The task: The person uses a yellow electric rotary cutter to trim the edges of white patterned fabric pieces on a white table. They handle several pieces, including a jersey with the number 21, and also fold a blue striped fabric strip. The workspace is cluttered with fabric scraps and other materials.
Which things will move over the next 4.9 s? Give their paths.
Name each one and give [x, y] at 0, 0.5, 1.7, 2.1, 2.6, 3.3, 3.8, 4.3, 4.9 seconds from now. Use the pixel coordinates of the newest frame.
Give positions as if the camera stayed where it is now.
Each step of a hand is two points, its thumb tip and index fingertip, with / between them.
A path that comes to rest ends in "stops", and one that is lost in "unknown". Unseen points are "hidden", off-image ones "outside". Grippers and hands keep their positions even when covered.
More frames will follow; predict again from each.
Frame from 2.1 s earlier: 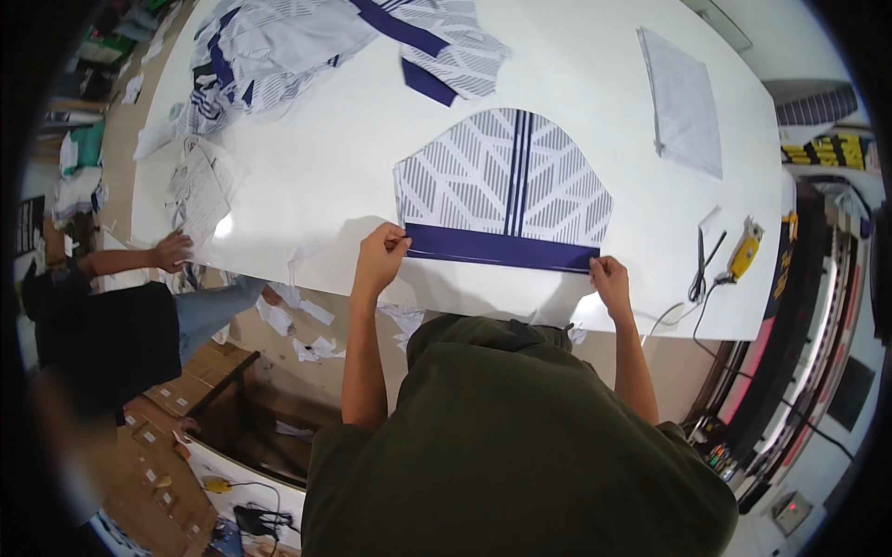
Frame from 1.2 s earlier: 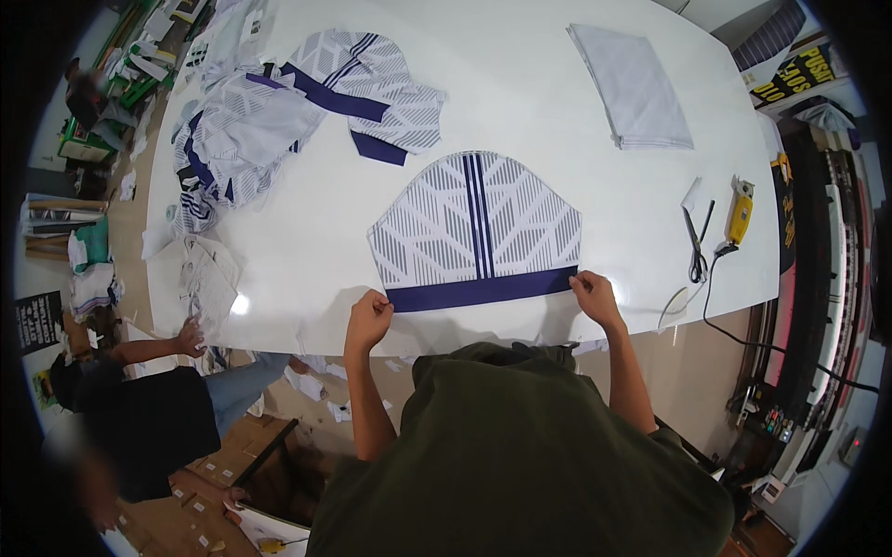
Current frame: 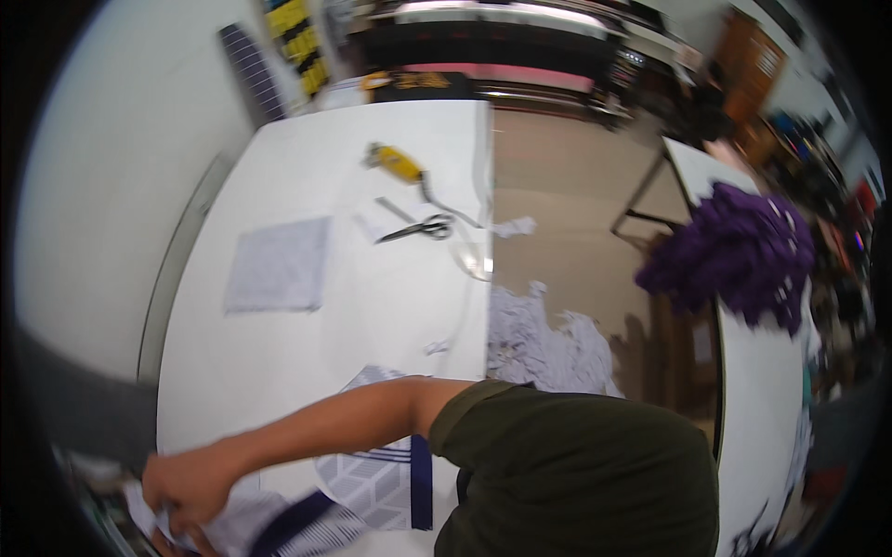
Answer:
patterned sleeve piece with navy cuff: [272, 526] [279, 467] [329, 462] [360, 458] [371, 459] [365, 467] stops
patterned sleeve piece with navy cuff: [237, 506] [237, 506] [237, 506] [237, 506] [237, 506] [237, 506] [229, 514] outside [231, 478]
left hand: [173, 524]/[148, 511] [235, 519]/[216, 513] [383, 536]/[367, 530] [416, 529]/[403, 522] [424, 528]/[422, 526] [320, 520]/[319, 521] [249, 500]/[239, 499] [266, 535]/[254, 532] [247, 546]/[244, 547]
right hand: [180, 525]/[174, 515] [202, 455]/[194, 443] [375, 371]/[377, 373] [412, 373]/[414, 373] [423, 376]/[428, 373] [395, 371]/[399, 367] [301, 453]/[291, 449] [225, 505]/[220, 504] [227, 382]/[222, 378]

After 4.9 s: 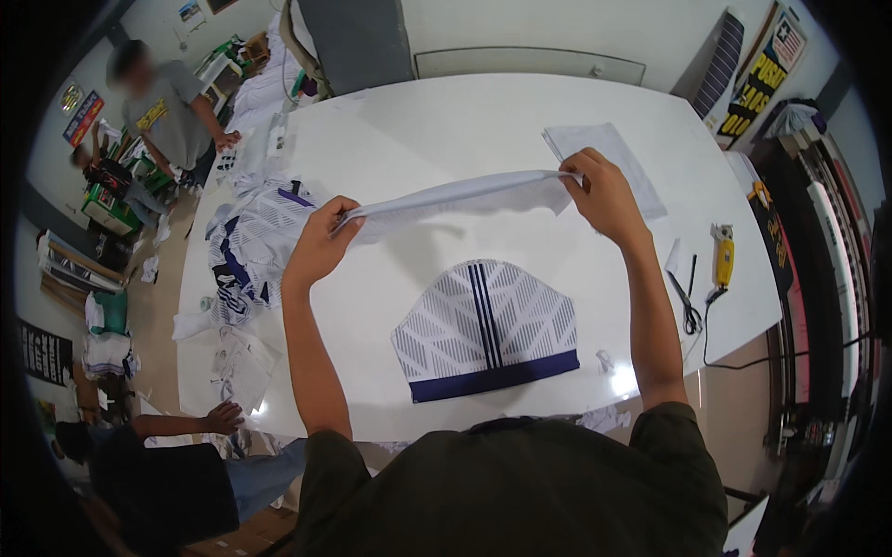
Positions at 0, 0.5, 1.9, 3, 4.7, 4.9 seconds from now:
patterned sleeve piece with navy cuff: [460, 199] [483, 303] [488, 331] [471, 333] stops
left hand: [364, 222]/[358, 217] [410, 356]/[408, 347] [417, 402]/[417, 397] [344, 385]/[334, 378] stops
right hand: [568, 184]/[569, 177] [563, 335]/[561, 327] [578, 371]/[573, 365] [435, 370]/[436, 361] [430, 396]/[428, 388] [432, 387]/[433, 380]

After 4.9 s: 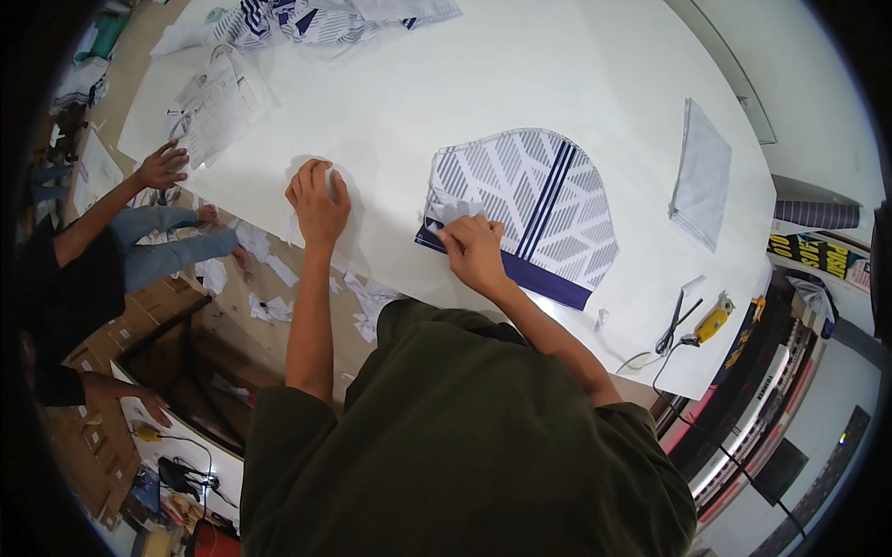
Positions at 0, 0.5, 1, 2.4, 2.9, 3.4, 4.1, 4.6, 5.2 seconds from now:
patterned sleeve piece with navy cuff: [527, 212] [524, 212] [528, 213] [533, 212] [548, 216] [579, 251] [573, 248] [575, 235] [756, 207]
left hand: [337, 177]/[330, 163] [337, 177]/[331, 165] [337, 176]/[331, 163] [437, 175]/[416, 167] [447, 160]/[437, 154] [598, 229]/[605, 215] [596, 232]/[586, 214] [530, 251]/[514, 244] [747, 202]/[740, 204]
right hand: [445, 238]/[450, 231] [440, 238]/[442, 232] [445, 235]/[449, 229] [444, 225]/[448, 215] [448, 235]/[454, 220] [564, 285]/[575, 284] [576, 307]/[586, 307] [578, 289]/[581, 289] [790, 216]/[795, 210]

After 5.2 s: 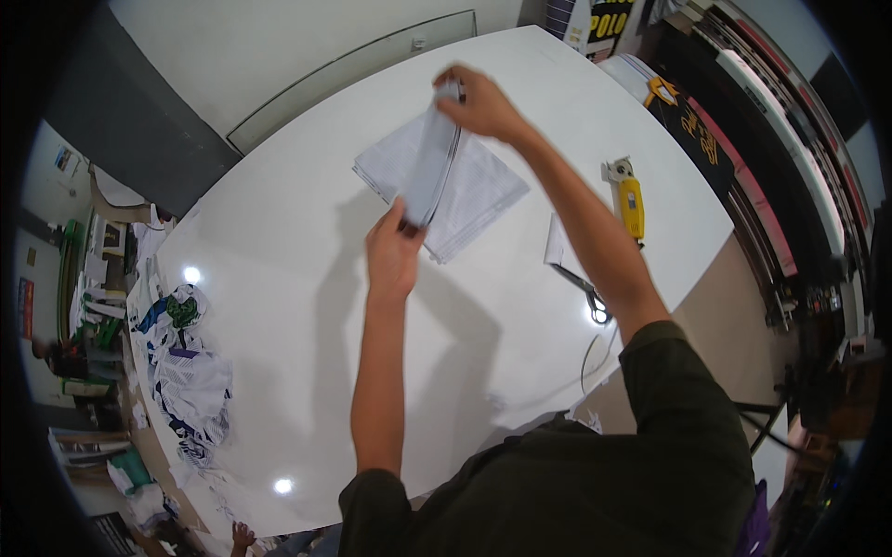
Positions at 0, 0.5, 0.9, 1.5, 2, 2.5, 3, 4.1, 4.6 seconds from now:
patterned sleeve piece with navy cuff: [433, 156] [446, 164] [442, 166] [438, 193] [425, 246] [428, 237] hidden hidden hidden
folded stack of pale fabric panels: [467, 188] [467, 188] [435, 180] [432, 197] [427, 245] [430, 235] [446, 287] [453, 308] [443, 302]
left hand: [395, 202]/[408, 201] [456, 231]/[457, 233] [453, 216]/[448, 204] [439, 260]/[435, 250] [406, 312]/[396, 294] [427, 318]/[412, 299] [415, 350]/[410, 332] [409, 352]/[395, 342] [383, 311]/[377, 311]
right hand: [440, 102]/[439, 83] [431, 209]/[423, 201] [487, 177]/[495, 173] [480, 233]/[490, 228] [494, 242]/[487, 235] [497, 253]/[482, 239] [512, 284]/[503, 279] [503, 294]/[496, 282] [477, 261]/[474, 250]

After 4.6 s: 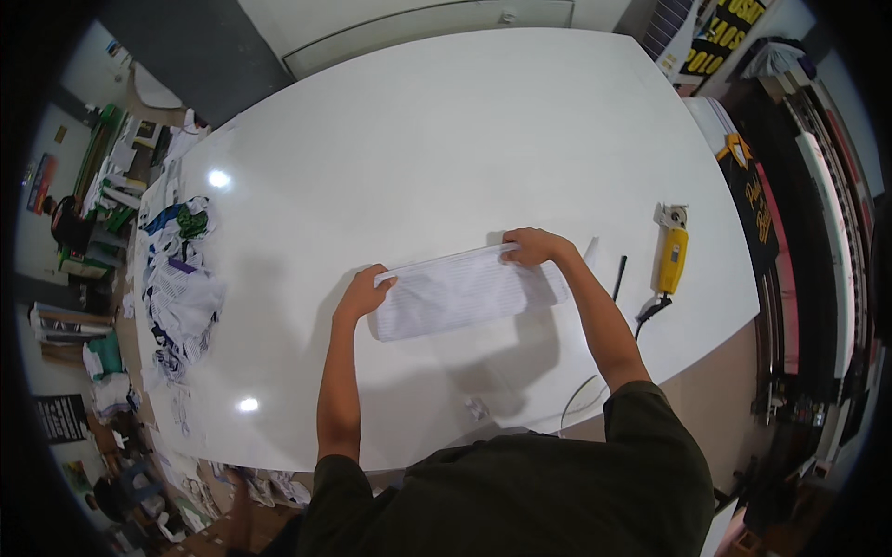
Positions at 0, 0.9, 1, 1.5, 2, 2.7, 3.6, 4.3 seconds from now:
folded stack of pale fabric panels: [457, 291] [383, 313] [357, 314] [307, 328] [305, 331] [296, 355] [313, 366] [318, 376]
left hand: [394, 281]/[388, 279] [345, 331]/[327, 327] [322, 343]/[306, 341] [279, 350]/[262, 341] [287, 354]/[267, 337] [279, 387]/[270, 381] [331, 453]/[330, 441] [305, 410]/[299, 399]
right hand: [505, 262]/[506, 249] [403, 336]/[412, 311] [412, 373]/[420, 350] [431, 428]/[445, 415] [434, 432]/[449, 420] [299, 325]/[282, 315] [380, 345]/[370, 344] [330, 348]/[317, 344]

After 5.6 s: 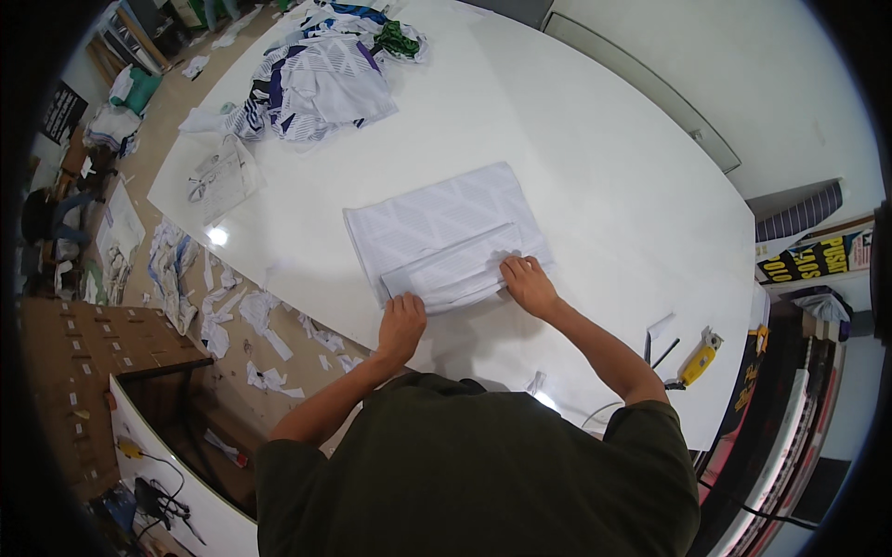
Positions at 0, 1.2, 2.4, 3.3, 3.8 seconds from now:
folded stack of pale fabric panels: [443, 240] [446, 218] hidden hidden hidden
long white fabric scrap: hidden hidden [445, 426] [447, 443] [456, 477]
left hand: [412, 320]/[409, 304] [433, 266]/[433, 226] [377, 419]/[385, 408] [352, 396]/[352, 384] [394, 429]/[384, 421]
right hand: [512, 284]/[504, 265] [533, 245]/[539, 239] [396, 456]/[395, 457] [411, 455]/[407, 457] [407, 476]/[406, 476]

